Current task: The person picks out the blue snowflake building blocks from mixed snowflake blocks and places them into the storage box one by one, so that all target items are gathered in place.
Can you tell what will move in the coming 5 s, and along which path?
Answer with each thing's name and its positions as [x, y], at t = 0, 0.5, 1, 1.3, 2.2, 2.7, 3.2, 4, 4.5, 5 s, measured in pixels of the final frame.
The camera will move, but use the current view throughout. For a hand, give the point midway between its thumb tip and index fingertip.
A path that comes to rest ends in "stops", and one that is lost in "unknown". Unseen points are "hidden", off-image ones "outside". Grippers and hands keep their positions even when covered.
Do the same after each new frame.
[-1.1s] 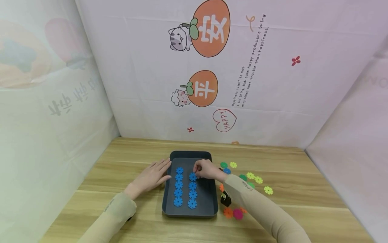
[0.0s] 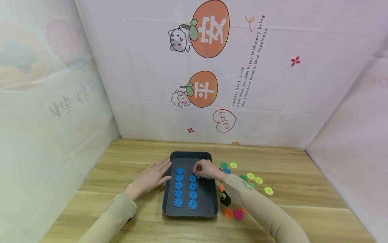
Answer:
blue snowflake block: [227, 172] [227, 172] [227, 172] [227, 172] [227, 172] [227, 170] [220, 161] [197, 167] [194, 170] [193, 171]
right hand: [199, 174] [208, 165] [226, 164] [231, 169] [232, 173] [234, 170] [226, 160] [203, 165] [200, 168] [200, 169]

